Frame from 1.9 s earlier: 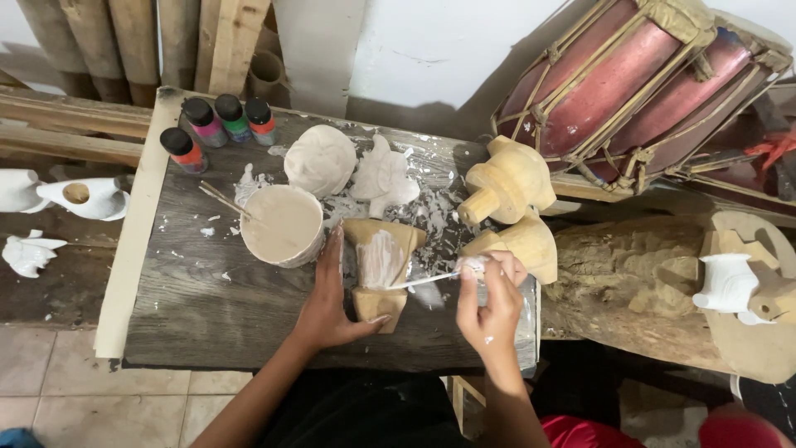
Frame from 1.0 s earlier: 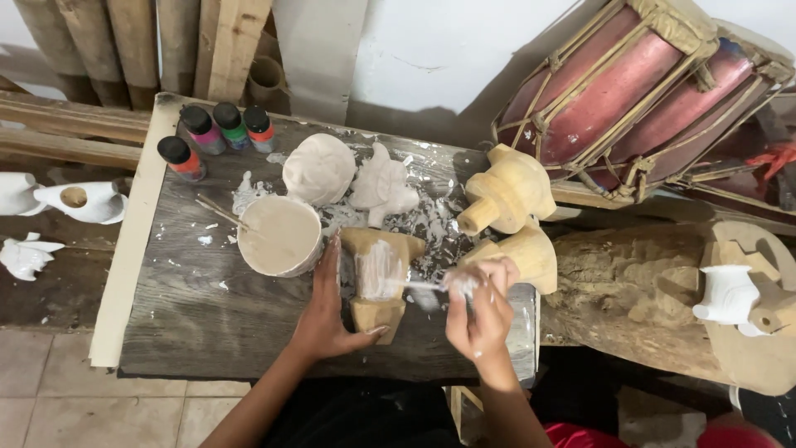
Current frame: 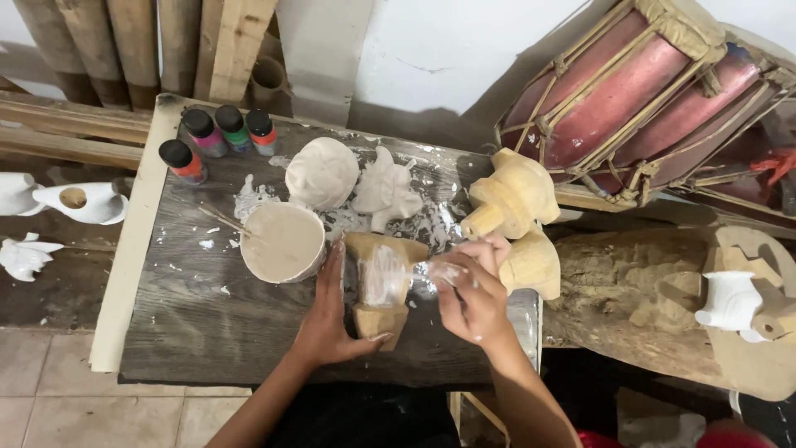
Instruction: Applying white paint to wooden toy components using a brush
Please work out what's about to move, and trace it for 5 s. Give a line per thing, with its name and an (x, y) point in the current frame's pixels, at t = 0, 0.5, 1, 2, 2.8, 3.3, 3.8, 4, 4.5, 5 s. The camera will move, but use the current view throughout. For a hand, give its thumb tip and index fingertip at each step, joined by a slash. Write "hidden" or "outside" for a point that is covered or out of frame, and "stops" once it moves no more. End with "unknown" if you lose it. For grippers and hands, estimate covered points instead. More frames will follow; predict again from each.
thin paint-covered white brush: (420, 276) (422, 220) (436, 294) (438, 313) (449, 266) (454, 295) (331, 238) (320, 233) (296, 222) (433, 239)
right hand: (440, 275)/(428, 279) (463, 196)/(455, 205) (465, 292)/(456, 292) (467, 329)/(466, 326) (484, 269)/(472, 270) (494, 293)/(481, 295) (341, 238)/(342, 232) (285, 235)/(298, 243) (303, 219)/(305, 221) (475, 216)/(463, 218)

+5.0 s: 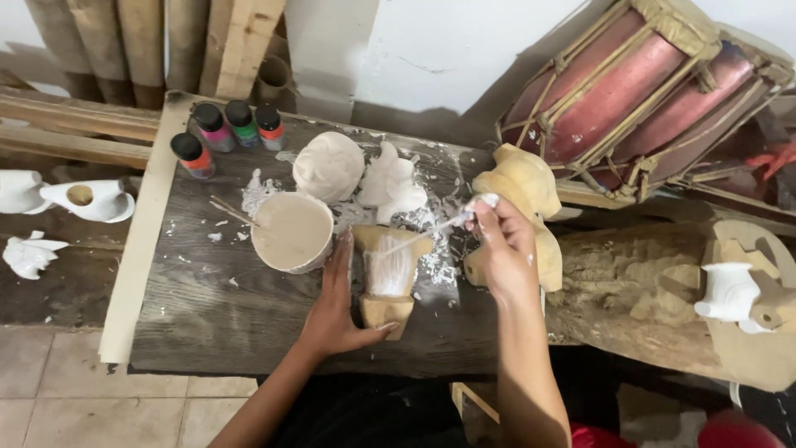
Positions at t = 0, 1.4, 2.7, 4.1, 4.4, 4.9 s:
thin paint-covered white brush: (438, 228) (450, 253) (452, 250) (450, 244) (447, 274) (439, 282)
right hand: (480, 204)/(467, 207) (488, 246)/(473, 248) (495, 243)/(480, 244) (489, 236)/(474, 234) (485, 265)/(470, 267) (474, 275)/(460, 281)

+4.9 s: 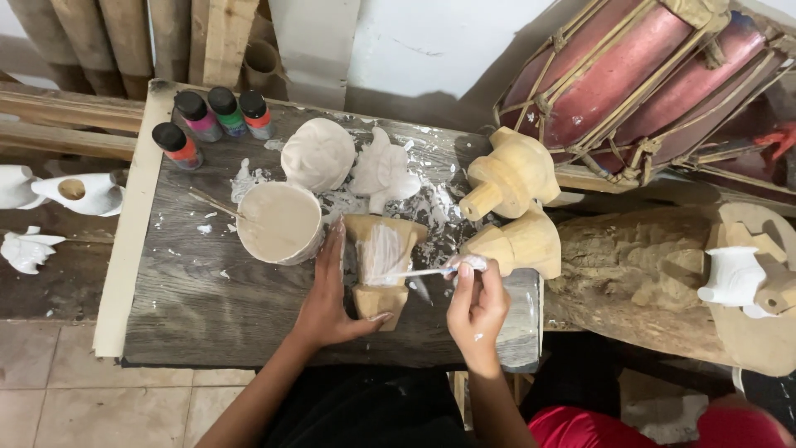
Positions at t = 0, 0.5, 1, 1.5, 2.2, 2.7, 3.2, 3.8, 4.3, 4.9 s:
thin paint-covered white brush: (433, 271) (428, 267) (426, 268) (436, 269) (431, 244) (422, 232) (427, 223) (435, 225) (442, 231) (440, 253)
right hand: (468, 264)/(454, 271) (456, 261)/(445, 268) (445, 264)/(435, 267) (468, 263)/(452, 267) (468, 234)/(452, 237) (456, 225)/(443, 229) (469, 217)/(456, 217) (472, 218)/(458, 215) (482, 223)/(468, 223) (483, 246)/(468, 245)

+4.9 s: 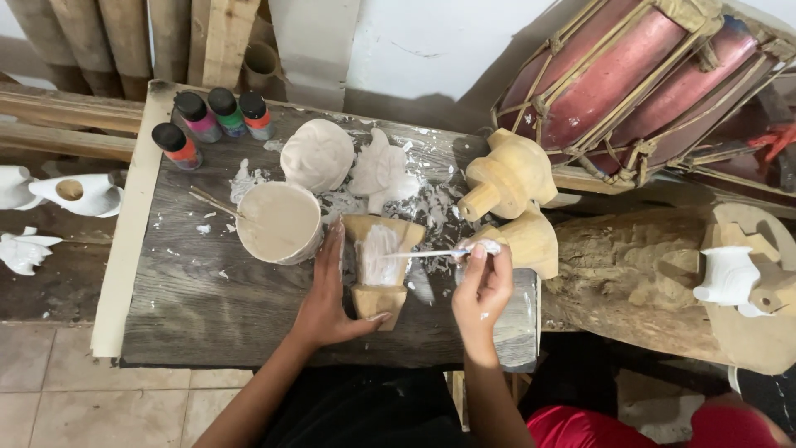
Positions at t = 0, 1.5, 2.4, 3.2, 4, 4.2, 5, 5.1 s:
thin paint-covered white brush: (438, 253) (437, 260) (417, 213) (409, 224) (434, 215) (439, 233) (449, 268) (447, 271)
right hand: (481, 246)/(466, 245) (479, 255)/(464, 257) (451, 204)/(437, 206) (441, 209)/(430, 216) (478, 209)/(465, 216) (480, 224)/(463, 225) (493, 257)/(476, 263) (489, 258)/(472, 263)

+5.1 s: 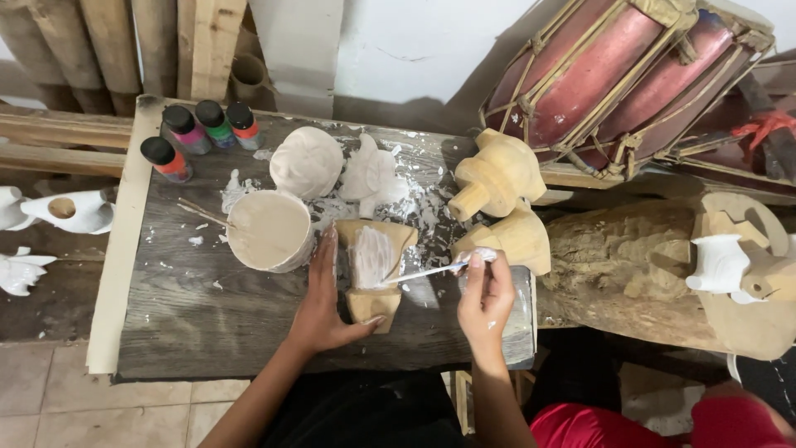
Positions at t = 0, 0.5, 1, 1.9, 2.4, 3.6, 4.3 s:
thin paint-covered white brush: (438, 270) (436, 273) (439, 273) (423, 274) (446, 277) hidden (445, 237)
right hand: (479, 255)/(462, 261) (477, 262)/(460, 266) (478, 260)/(461, 266) (450, 262)/(438, 265) (487, 268)/(473, 272) (274, 221)/(284, 223) (487, 225)/(470, 229)

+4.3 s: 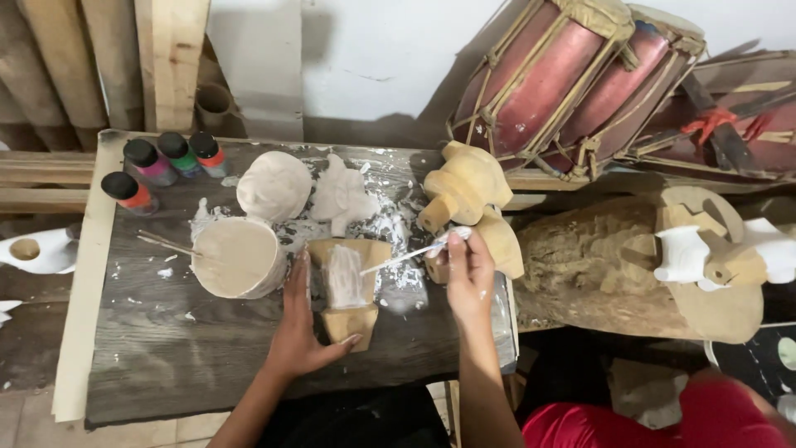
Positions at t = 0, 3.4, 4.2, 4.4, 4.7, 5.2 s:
thin paint-covered white brush: (414, 253) (370, 287) (407, 246) (410, 238) (409, 280) (409, 256)
left hand: (358, 339)/(304, 263) (313, 306)/(313, 286) (359, 334)/(307, 258) stops
right hand: (453, 238)/(438, 243) (375, 276)/(390, 282) (433, 231)/(425, 243) (439, 228)/(427, 237) (439, 267)/(427, 278) (443, 248)/(429, 256)

